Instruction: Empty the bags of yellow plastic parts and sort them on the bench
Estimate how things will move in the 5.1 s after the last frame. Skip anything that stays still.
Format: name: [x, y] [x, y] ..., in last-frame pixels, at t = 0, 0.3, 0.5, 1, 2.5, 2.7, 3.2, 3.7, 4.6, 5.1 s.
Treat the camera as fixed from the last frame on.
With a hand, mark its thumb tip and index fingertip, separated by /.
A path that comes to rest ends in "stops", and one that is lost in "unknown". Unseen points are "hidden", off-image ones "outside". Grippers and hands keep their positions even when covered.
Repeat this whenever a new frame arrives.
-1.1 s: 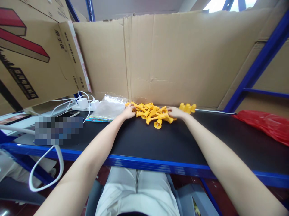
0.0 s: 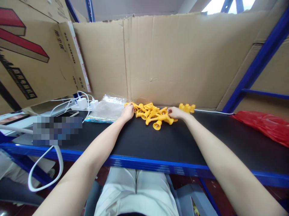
yellow corkscrew T-handle: hidden [140, 104] [140, 103] [138, 97] [144, 98] [144, 99] [144, 98] [139, 99] [128, 102] [129, 103]
yellow bell-shaped corkscrew base: [133, 106] [134, 105] [132, 102] [130, 95] [154, 103] [155, 103] [155, 103] [165, 100] [172, 102] [180, 99]
left hand: [133, 109]/[135, 111] [131, 105]/[131, 107] [129, 103]/[128, 105] [127, 97]/[127, 98] [144, 103]/[146, 98] [144, 104]/[147, 99] [143, 103]/[147, 98] [140, 103]/[141, 99] [130, 108]/[132, 103] [132, 109]/[132, 104]
right hand: [171, 116]/[167, 116] [171, 116]/[167, 116] [170, 116]/[167, 116] [170, 106]/[167, 106] [152, 106]/[154, 104] [154, 104]/[154, 103] [155, 104]/[153, 102] [165, 100]/[163, 98] [169, 103]/[170, 101] [175, 100]/[178, 98]

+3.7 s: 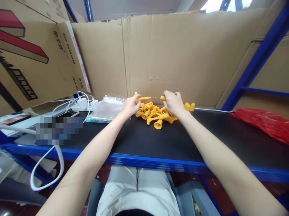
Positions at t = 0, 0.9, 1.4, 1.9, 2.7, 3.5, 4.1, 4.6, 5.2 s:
yellow corkscrew T-handle: [139, 98] [128, 101] [129, 103] [129, 103] stops
yellow bell-shaped corkscrew base: [165, 98] [172, 101] [179, 98] [185, 102] [194, 108] stops
left hand: [139, 102]/[141, 98] [130, 107]/[132, 102] [132, 108]/[132, 104] [131, 109]/[132, 110] [129, 113]/[132, 106] [131, 112]/[133, 108] [135, 109]/[135, 111] [135, 112]/[135, 114] [140, 116]/[139, 116]
right hand: [164, 99]/[162, 97] [169, 102]/[170, 100] [175, 99]/[177, 97] unknown

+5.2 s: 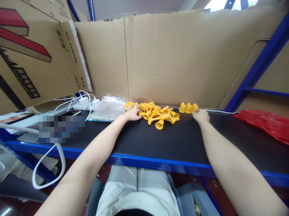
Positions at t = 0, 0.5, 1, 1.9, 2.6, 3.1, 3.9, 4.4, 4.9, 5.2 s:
yellow corkscrew T-handle: hidden hidden [143, 106] hidden [139, 99] [140, 102] [140, 102] [137, 102] stops
yellow bell-shaped corkscrew base: hidden [141, 105] [137, 100] [152, 100] [154, 102] [155, 104] [156, 104] [173, 97] [200, 106] [207, 111]
left hand: [142, 116]/[140, 116] [145, 109]/[142, 106] [141, 100]/[139, 98] [147, 105]/[153, 98] [139, 103]/[142, 94] [140, 105]/[142, 98] [139, 105]/[141, 98] [136, 104]/[136, 98] stops
right hand: [195, 114]/[194, 112] [194, 113]/[194, 112] [194, 113]/[194, 112] [161, 95]/[157, 98] [154, 105]/[155, 102] [153, 106]/[152, 102] [155, 106]/[153, 103] [170, 98]/[171, 91] [196, 105]/[200, 103] [204, 110]/[209, 110]

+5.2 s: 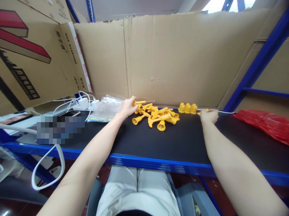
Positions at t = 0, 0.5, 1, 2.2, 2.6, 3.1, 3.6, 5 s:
yellow corkscrew T-handle: [136, 103] [134, 99] [126, 96] [130, 101] [132, 102] [132, 103] [131, 105] hidden
yellow bell-shaped corkscrew base: [206, 111] [194, 112] [183, 110] stops
left hand: [136, 105]/[136, 99] [136, 102]/[135, 98] [130, 100]/[131, 97] [132, 108]/[135, 101] [134, 109]/[136, 104] [134, 110]/[134, 104] [135, 112]/[137, 110] [133, 100]/[135, 99]
right hand: [203, 110]/[208, 110] [192, 112]/[195, 111] [180, 115]/[183, 115] [180, 113]/[185, 113] [180, 113]/[185, 113] [180, 113]/[185, 113] [180, 113]/[185, 113] [166, 103]/[169, 107]

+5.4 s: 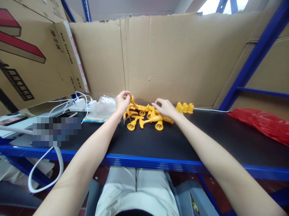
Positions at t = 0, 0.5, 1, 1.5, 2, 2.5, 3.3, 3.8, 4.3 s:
yellow corkscrew T-handle: [135, 106] [141, 98] [150, 89] [139, 101] [140, 103] [139, 103] [138, 103] [137, 100] [131, 99]
yellow bell-shaped corkscrew base: [131, 98] [146, 100] [153, 100] [150, 106] [152, 106] [152, 106] [151, 106] [152, 104] [155, 102]
left hand: [128, 96]/[131, 94] [143, 98]/[146, 98] [149, 106]/[155, 101] [138, 105]/[141, 99] [140, 106]/[142, 99] [139, 106]/[141, 99] [138, 105]/[140, 100] [138, 104]/[140, 101] [131, 102]/[134, 99]
right hand: [152, 104]/[155, 107] [149, 95]/[145, 106] [151, 96]/[157, 99] [149, 108]/[147, 104] [150, 106]/[150, 104] [150, 107]/[150, 104] [150, 108]/[149, 104] [152, 105]/[150, 103] [157, 103]/[156, 102]

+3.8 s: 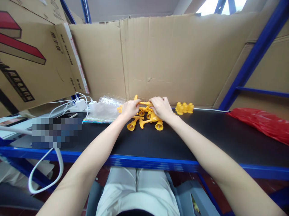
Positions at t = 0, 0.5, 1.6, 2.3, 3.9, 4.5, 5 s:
yellow corkscrew T-handle: [137, 101] [131, 100] [127, 107] [128, 107] hidden hidden hidden
yellow bell-shaped corkscrew base: [152, 104] [155, 102] [186, 109] stops
yellow corkscrew T-handle: hidden hidden hidden hidden [136, 108] [136, 90] [144, 94]
yellow bell-shaped corkscrew base: hidden hidden hidden hidden [146, 109] [150, 97] [156, 103]
left hand: [138, 104]/[140, 101] [131, 103]/[134, 100] [130, 107]/[129, 108] [134, 114]/[132, 111] [138, 111]/[139, 111] [135, 94]/[134, 96] [142, 97]/[140, 100]
right hand: [152, 105]/[150, 104] [157, 103]/[156, 102] [182, 112]/[186, 110] [180, 112]/[185, 107] [178, 111]/[181, 104] [158, 101]/[159, 93] [153, 105]/[153, 102]

